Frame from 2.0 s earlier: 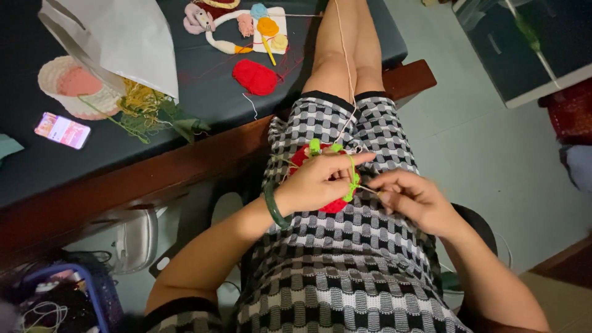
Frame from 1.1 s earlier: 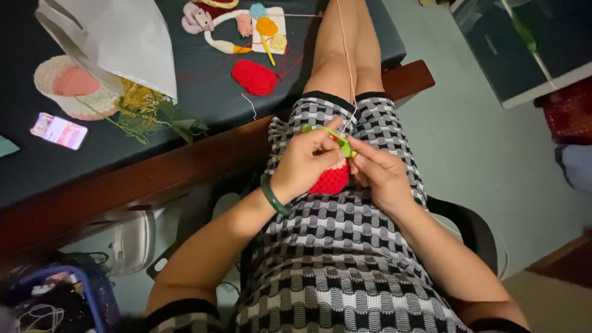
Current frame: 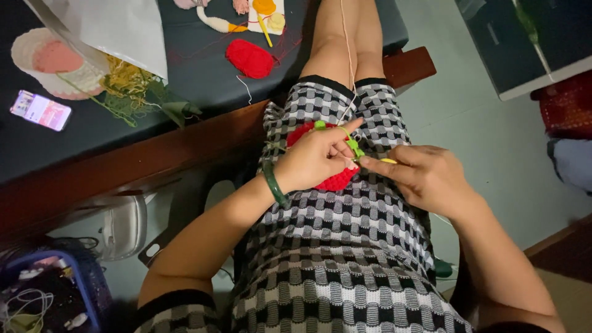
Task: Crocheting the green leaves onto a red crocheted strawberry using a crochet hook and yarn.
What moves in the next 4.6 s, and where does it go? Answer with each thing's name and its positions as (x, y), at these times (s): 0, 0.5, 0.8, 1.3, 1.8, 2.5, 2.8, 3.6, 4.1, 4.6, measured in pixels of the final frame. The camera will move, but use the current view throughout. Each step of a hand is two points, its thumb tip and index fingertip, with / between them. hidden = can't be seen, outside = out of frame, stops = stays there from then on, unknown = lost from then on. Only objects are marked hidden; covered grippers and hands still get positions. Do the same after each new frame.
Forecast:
yellow-handled crochet hook: (383, 161) (381, 161) (379, 163) (369, 160) (367, 156) (382, 166) (378, 168) (377, 165) (373, 162) (367, 157)
left hand: (345, 163)/(359, 121) (346, 164)/(359, 124) (349, 165)/(359, 152) (348, 158)/(356, 125) (355, 158)/(354, 116) (343, 165)/(363, 139) (341, 164)/(363, 143) (353, 167)/(366, 154) (350, 168)/(365, 151) (356, 157)/(362, 142)
right hand: (394, 165)/(368, 163) (396, 169)/(366, 165) (393, 171)/(364, 166) (386, 170)/(362, 155) (369, 156)/(368, 145) (392, 172)/(366, 164) (395, 181)/(369, 170) (377, 169)/(364, 160) (379, 173)/(366, 158) (370, 159)/(373, 147)

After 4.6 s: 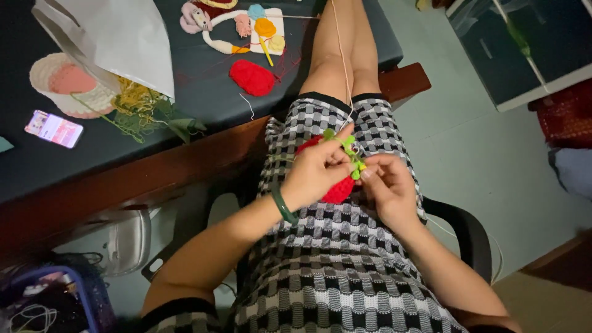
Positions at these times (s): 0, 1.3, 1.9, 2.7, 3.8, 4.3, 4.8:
red crocheted strawberry with green leaves: (333, 173) (334, 175) (331, 175) (328, 176) (341, 177) (342, 181) (335, 167)
yellow-handled crochet hook: (364, 167) (369, 182) (372, 179) (370, 183) (380, 171) (379, 184) (370, 157)
left hand: (352, 168)/(358, 154) (351, 178)/(364, 161) (351, 176)/(346, 124) (342, 179)/(356, 136) (339, 166)/(351, 157) (334, 187)/(366, 153) (332, 163)/(354, 129)
right hand: (367, 170)/(369, 158) (377, 186)/(357, 169) (369, 181)/(368, 173) (384, 188)/(371, 186) (384, 173)/(368, 155) (384, 186)/(368, 173) (375, 161)/(361, 144)

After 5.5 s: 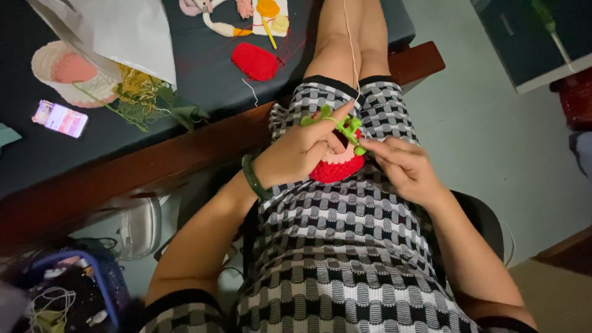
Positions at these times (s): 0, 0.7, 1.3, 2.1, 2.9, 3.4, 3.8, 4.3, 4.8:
yellow-handled crochet hook: (372, 151) (382, 157) (381, 162) (366, 162) (362, 165) (362, 170) (358, 173) (356, 170) (355, 168)
left hand: (325, 141)/(356, 115) (335, 154)/(359, 123) (340, 163)/(348, 156) (348, 138)/(355, 134) (323, 151)/(318, 143) (323, 177)/(353, 141) (324, 180)/(346, 150) (328, 176)/(348, 147) (334, 151)/(339, 135)
right hand: (381, 157)/(365, 142) (386, 163)/(363, 151) (391, 174)/(361, 159) (368, 167)/(358, 154) (364, 170)/(355, 162) (364, 173)/(354, 164) stops

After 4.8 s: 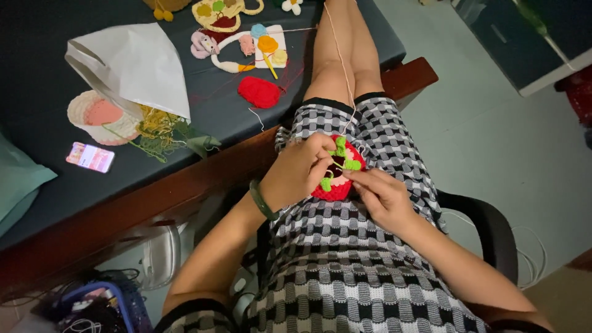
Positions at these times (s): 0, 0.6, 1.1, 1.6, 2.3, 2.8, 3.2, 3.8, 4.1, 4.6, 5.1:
left hand: (329, 162)/(332, 148) (326, 164)/(339, 160) (334, 179)/(350, 150) (330, 182)/(351, 150) (322, 180)/(348, 146) (324, 180)/(348, 145) (331, 181)/(348, 145) (335, 188)/(349, 143) (327, 176)/(352, 155) (299, 251)/(292, 260) (342, 198)/(326, 181)
right hand: (358, 184)/(347, 176) (361, 179)/(351, 169) (360, 179)/(352, 168) (358, 178)/(349, 167) (361, 177)/(351, 167) (360, 177)/(350, 166) (361, 178)/(351, 170) (362, 180)/(368, 151) (361, 179)/(354, 165) (360, 191)/(344, 184) (367, 184)/(352, 174)

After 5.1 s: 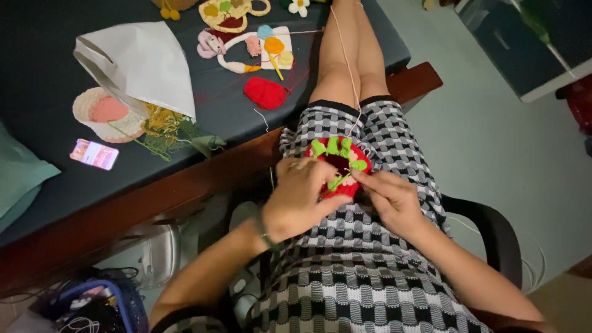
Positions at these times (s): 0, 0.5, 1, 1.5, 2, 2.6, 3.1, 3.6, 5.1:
yellow-handled crochet hook: (359, 179) (364, 178) (364, 185) (363, 185) (358, 185) (370, 182) (373, 178) (376, 170) (366, 178)
left hand: (347, 201)/(332, 183) (344, 175)/(346, 167) (342, 184)/(343, 181) (342, 179)/(344, 169) (354, 184)/(351, 161) (347, 183)/(352, 166) (350, 188)/(354, 163) (340, 179)/(351, 152) (352, 179)/(352, 160)
right hand: (371, 187)/(357, 177) (367, 182)/(369, 155) (361, 186)/(367, 164) (358, 188)/(357, 178) (360, 191)/(357, 188) (382, 188)/(377, 188) (377, 183)/(364, 170) (385, 175)/(370, 162) (372, 180)/(368, 164)

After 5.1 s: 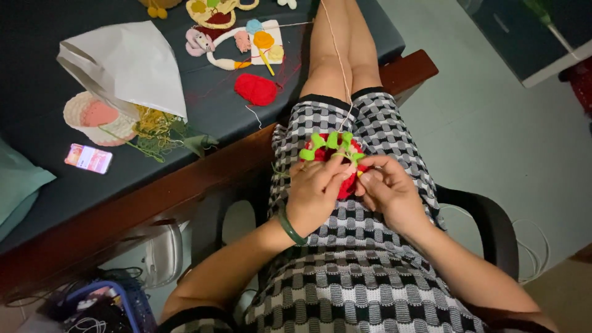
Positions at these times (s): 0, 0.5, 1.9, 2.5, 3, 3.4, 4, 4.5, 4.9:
red crocheted strawberry with green leaves: (335, 165) (343, 169) (341, 168) (348, 172) (347, 172) (347, 171) (350, 172) (346, 175) (343, 176)
yellow-handled crochet hook: (360, 173) (366, 172) (383, 171) (398, 177) (391, 178) (392, 183) (372, 173) (372, 175) (369, 182)
left hand: (346, 175)/(345, 156) (342, 174)/(335, 146) (376, 174)/(373, 137) (370, 188)/(381, 143) (367, 189)/(388, 147) (369, 194)/(394, 149) (359, 176)/(358, 132) (342, 153)/(348, 145) (337, 159)/(331, 150)
right hand: (366, 175)/(361, 159) (377, 182)/(360, 169) (390, 180)/(386, 163) (392, 183)/(390, 179) (402, 182)/(400, 183) (403, 185)/(395, 186) (378, 180)/(364, 169) (380, 179)/(367, 166) (378, 187)/(362, 176)

